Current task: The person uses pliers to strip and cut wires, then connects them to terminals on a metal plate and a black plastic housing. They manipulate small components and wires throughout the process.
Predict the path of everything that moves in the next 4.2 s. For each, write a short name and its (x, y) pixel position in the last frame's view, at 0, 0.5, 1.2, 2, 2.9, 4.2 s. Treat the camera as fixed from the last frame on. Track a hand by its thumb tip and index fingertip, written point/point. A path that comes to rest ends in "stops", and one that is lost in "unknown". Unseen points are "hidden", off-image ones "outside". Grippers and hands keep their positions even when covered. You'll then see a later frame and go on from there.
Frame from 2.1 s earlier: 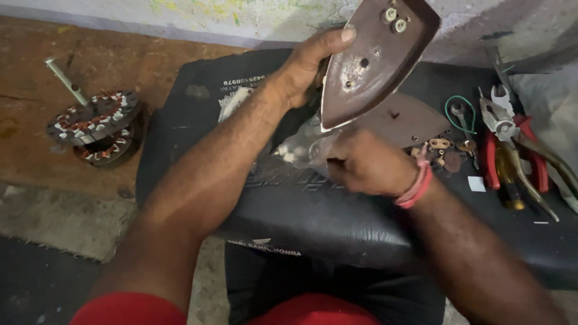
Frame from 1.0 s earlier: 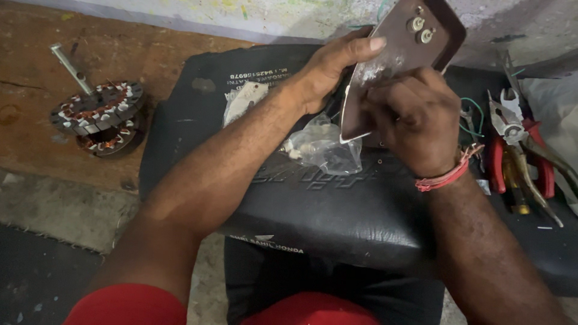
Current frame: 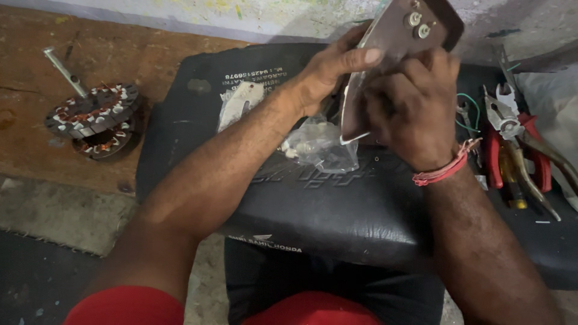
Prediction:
brown iron housing: (399, 54) (401, 52) (403, 55) (403, 63) (393, 61) (394, 70)
left hand: (372, 55)/(383, 27) (374, 60)/(383, 53) (378, 56)/(391, 61) (384, 112)/(388, 42) (380, 111)/(398, 25) (373, 113)/(396, 32)
right hand: (372, 95)/(379, 90) (377, 94)/(389, 90) (380, 97)/(388, 91) (393, 86)/(404, 82) (388, 77)/(395, 80) (381, 164)/(382, 155)

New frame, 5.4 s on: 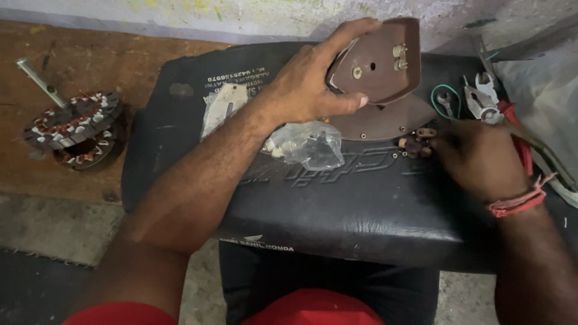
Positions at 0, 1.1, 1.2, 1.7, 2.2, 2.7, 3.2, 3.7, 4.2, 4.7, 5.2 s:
brown iron housing: (377, 65) (381, 63) (380, 65) (378, 67) (376, 66) (372, 57) (371, 49) (372, 49) (374, 51) (376, 68) (375, 65)
right hand: (438, 142)/(442, 136) (445, 140)/(445, 135) (439, 147)/(439, 134) (434, 137)/(438, 127) (439, 117)/(446, 110) (370, 71)/(369, 63) (365, 79)/(364, 73) (357, 74)/(362, 72) (365, 76)/(371, 74) (423, 160)/(418, 142) (450, 126)/(453, 119)

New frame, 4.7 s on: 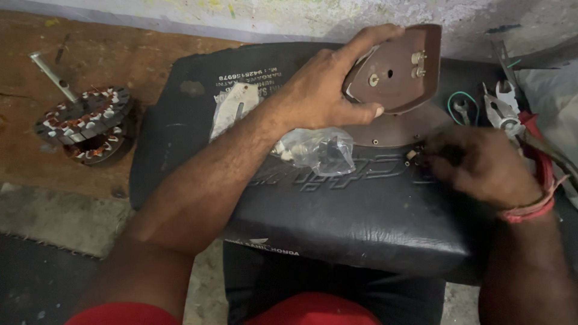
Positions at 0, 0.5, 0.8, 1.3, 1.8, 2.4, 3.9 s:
brown iron housing: (396, 72) (395, 69) (395, 71) (394, 72) (393, 71) (393, 53) (397, 55)
small metal nut: hidden hidden hidden hidden (461, 115) hidden (379, 85)
right hand: (438, 168)/(433, 150) (467, 134)/(470, 128) (460, 145)/(455, 133) (444, 151)/(443, 143) (472, 117)/(473, 111) (388, 79)/(395, 79) (386, 75)/(391, 80)

